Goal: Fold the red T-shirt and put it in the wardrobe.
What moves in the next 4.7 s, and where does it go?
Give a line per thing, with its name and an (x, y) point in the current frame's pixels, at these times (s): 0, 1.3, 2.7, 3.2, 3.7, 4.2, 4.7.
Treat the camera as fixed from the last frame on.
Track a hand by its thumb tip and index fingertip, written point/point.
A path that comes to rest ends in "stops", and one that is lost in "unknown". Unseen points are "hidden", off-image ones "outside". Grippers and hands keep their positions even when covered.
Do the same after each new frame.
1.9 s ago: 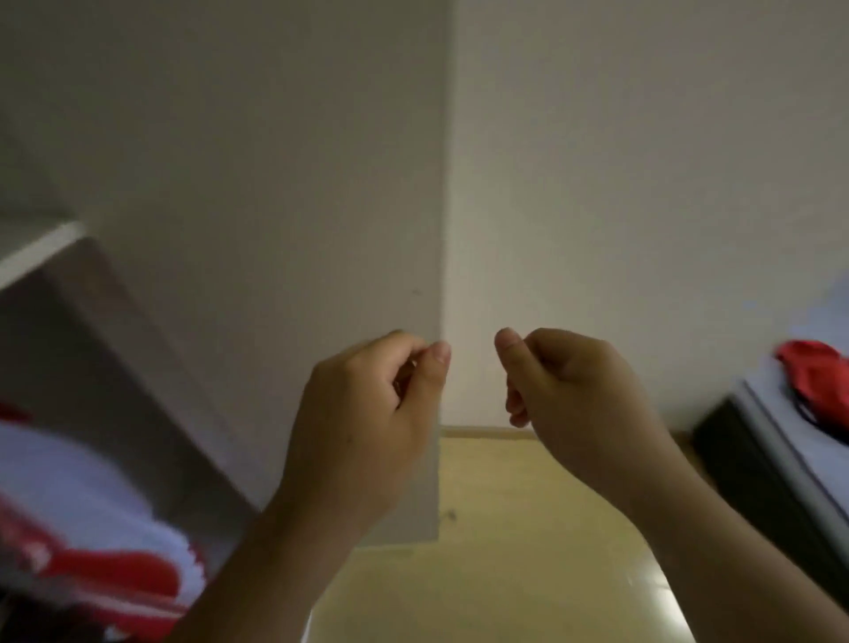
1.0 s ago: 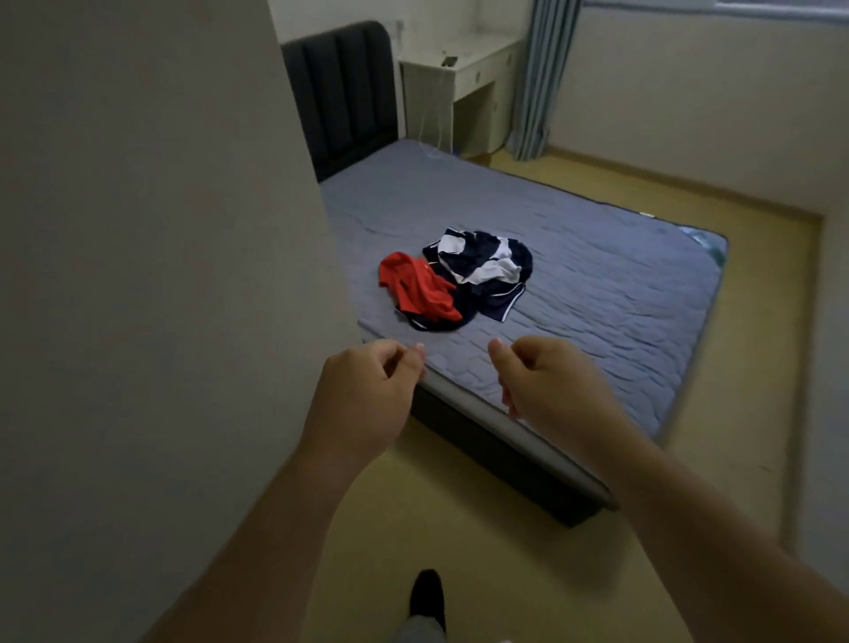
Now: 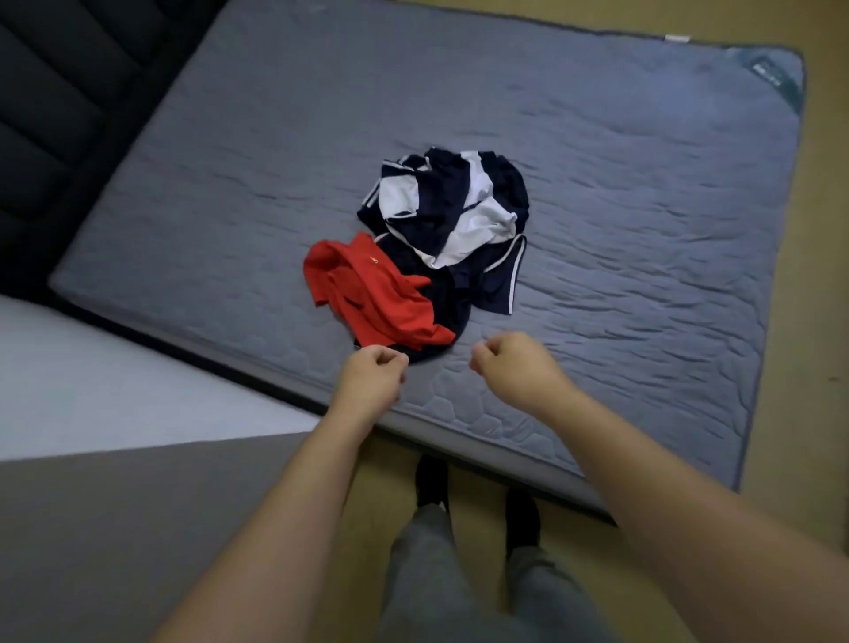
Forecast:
red polo T-shirt: (374, 294) (423, 328) (666, 251) (754, 337) (759, 304) (762, 285) (698, 332)
left hand: (401, 356)/(404, 367) (411, 258)/(414, 258) outside (784, 139)/(811, 164) (816, 205)/outside (747, 213)/(813, 154) (745, 86)/(723, 122)
right hand: (477, 339)/(479, 368) (482, 366)/(494, 297) outside outside outside outside outside

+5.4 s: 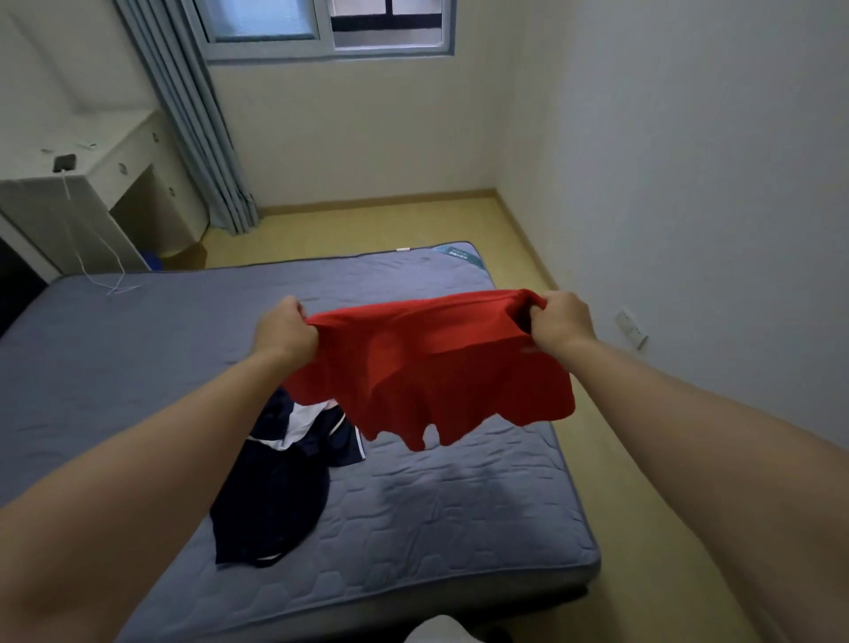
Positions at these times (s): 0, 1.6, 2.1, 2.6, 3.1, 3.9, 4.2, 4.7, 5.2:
red polo T-shirt: (431, 365) (474, 480) (455, 465) (452, 457) (449, 447) (452, 440) (458, 441) (462, 439) (449, 444)
left hand: (294, 332)/(302, 322) (396, 429)/(378, 446) (392, 392)/(378, 405) (420, 399)/(401, 397) (404, 363)/(404, 372) (509, 434)/(504, 417) (515, 423)/(510, 413) (518, 419)/(509, 421) (474, 435)/(484, 443)
right hand: (536, 309)/(530, 316) (504, 405)/(513, 405) (468, 379)/(478, 384) (447, 385)/(462, 379) (450, 361)/(448, 366) (499, 397)/(503, 400) (504, 385)/(509, 393) (505, 386)/(500, 381) (476, 410)/(469, 411)

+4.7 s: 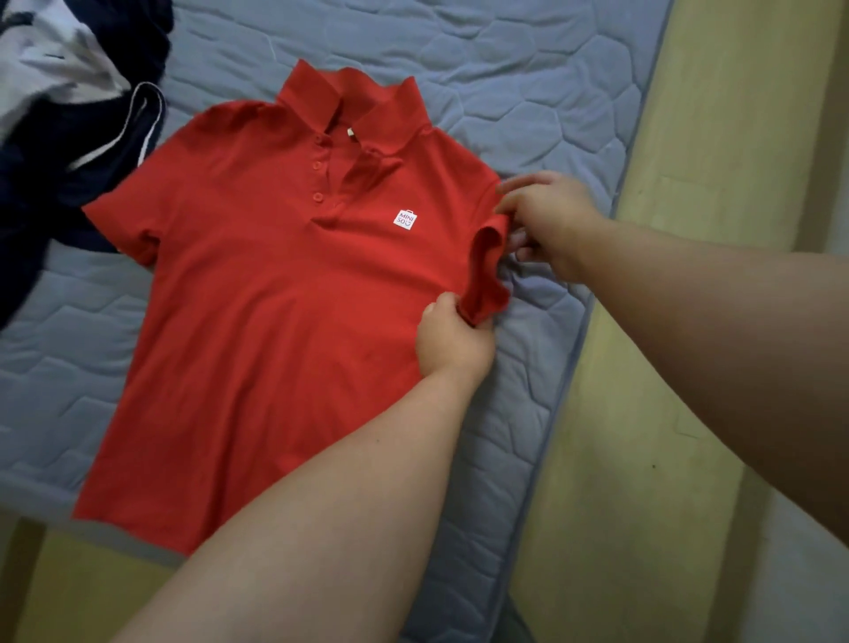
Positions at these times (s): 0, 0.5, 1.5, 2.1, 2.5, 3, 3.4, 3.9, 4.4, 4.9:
red polo T-shirt: (305, 312) (292, 302) (275, 343) (290, 337) (285, 349) (304, 304) (317, 295) (241, 366) (243, 415) (238, 431)
left hand: (492, 314)/(471, 306) (372, 301)/(385, 328) (120, 187)/(109, 202) (139, 205)/(91, 158) (157, 212)/(148, 140) (267, 189)/(257, 167) (242, 193)/(232, 102) (146, 236)/(149, 221) (98, 504)/(112, 468) (200, 484)/(194, 483)
right hand: (503, 218)/(497, 196) (394, 250)/(384, 242) (209, 305)/(217, 254) (222, 313)/(208, 229) (226, 311)/(212, 236) (412, 176)/(416, 123) (434, 184)/(440, 151) (315, 350)/(294, 268) (296, 550)/(235, 515) (349, 551)/(319, 530)

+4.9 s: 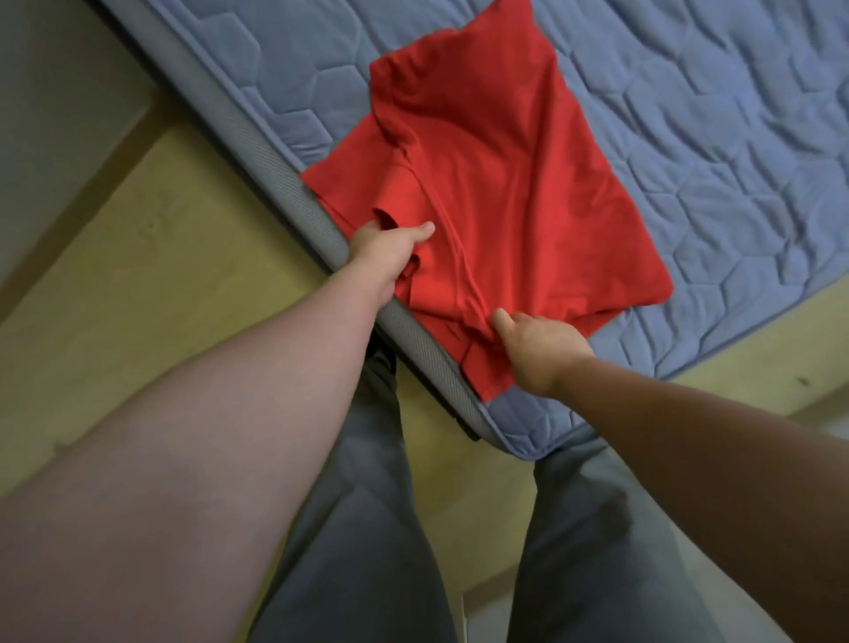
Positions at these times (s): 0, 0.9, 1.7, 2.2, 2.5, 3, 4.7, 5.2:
red polo T-shirt: (491, 206) (494, 204) (509, 207) (508, 200) (502, 209) (511, 207) (515, 197) (539, 201)
left hand: (436, 228)/(416, 222) (518, 354)/(510, 357) (419, 209)/(391, 210) (420, 138)/(379, 103) (504, 30)/(514, 1) (491, 19)/(503, 23) outside (554, 98)/(555, 42)
right hand: (519, 352)/(501, 324) (653, 270)/(648, 268) (480, 336)/(475, 290) (540, 258)/(544, 233) (634, 232)/(661, 208) (656, 234)/(652, 233) (676, 219)/(665, 221) (660, 193)/(665, 172)

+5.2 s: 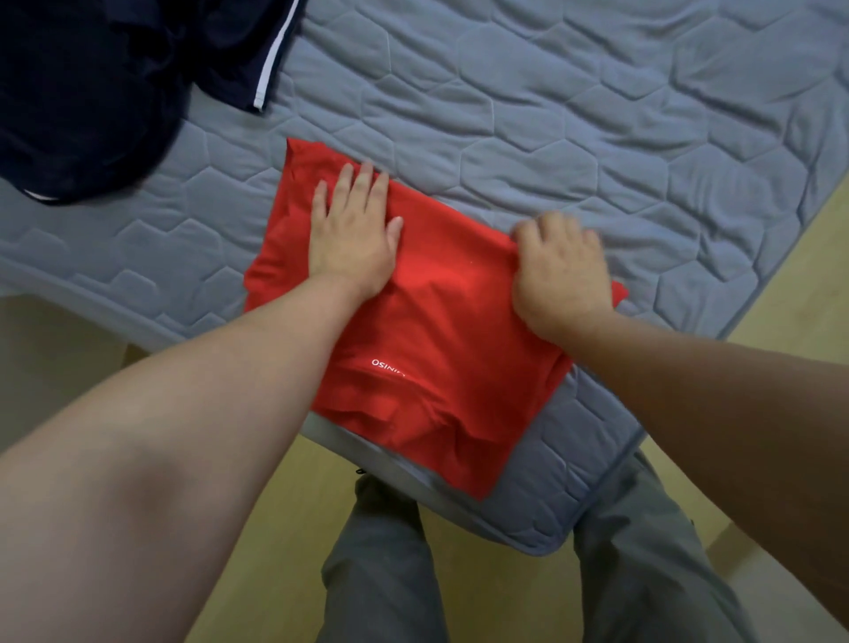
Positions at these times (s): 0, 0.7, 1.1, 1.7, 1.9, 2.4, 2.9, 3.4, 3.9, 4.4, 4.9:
red polo T-shirt: (424, 312) (420, 316) (367, 362) (352, 391) (352, 388) (358, 383) (361, 394) (262, 537) hidden hidden hidden
left hand: (397, 220)/(377, 174) (358, 200)/(373, 163) (279, 222)/(282, 207) (260, 396)/(255, 390) (281, 362)/(274, 370) (275, 356)/(280, 372) (376, 419)/(374, 415) (210, 545)/(249, 493) unknown
right hand: (532, 261)/(530, 237) (507, 257)/(529, 230) (491, 362)/(503, 349) (400, 469)/(407, 453) (420, 422)/(442, 379) (440, 433)/(494, 378) (341, 396)/(367, 375) (198, 563)/(243, 504) unknown

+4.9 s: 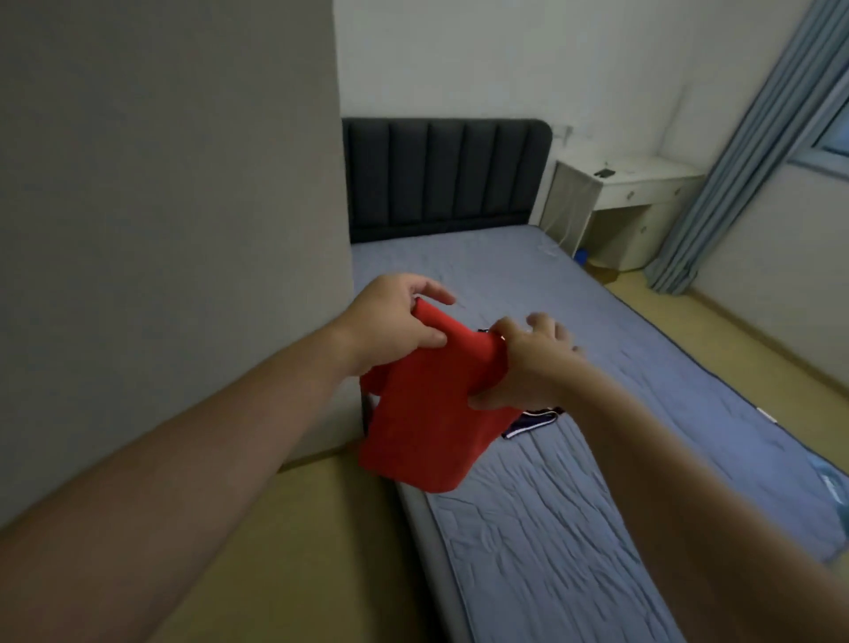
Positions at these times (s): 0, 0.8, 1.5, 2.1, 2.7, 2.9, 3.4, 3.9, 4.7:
red polo T-shirt: (435, 398) (124, 341) (99, 311) outside hidden hidden hidden hidden hidden
left hand: (446, 341)/(461, 300) (90, 399)/(121, 371) (45, 338)/(29, 323) outside unknown
right hand: (471, 402)/(490, 332) (123, 308)/(123, 282) (127, 283)/(121, 264) outside unknown

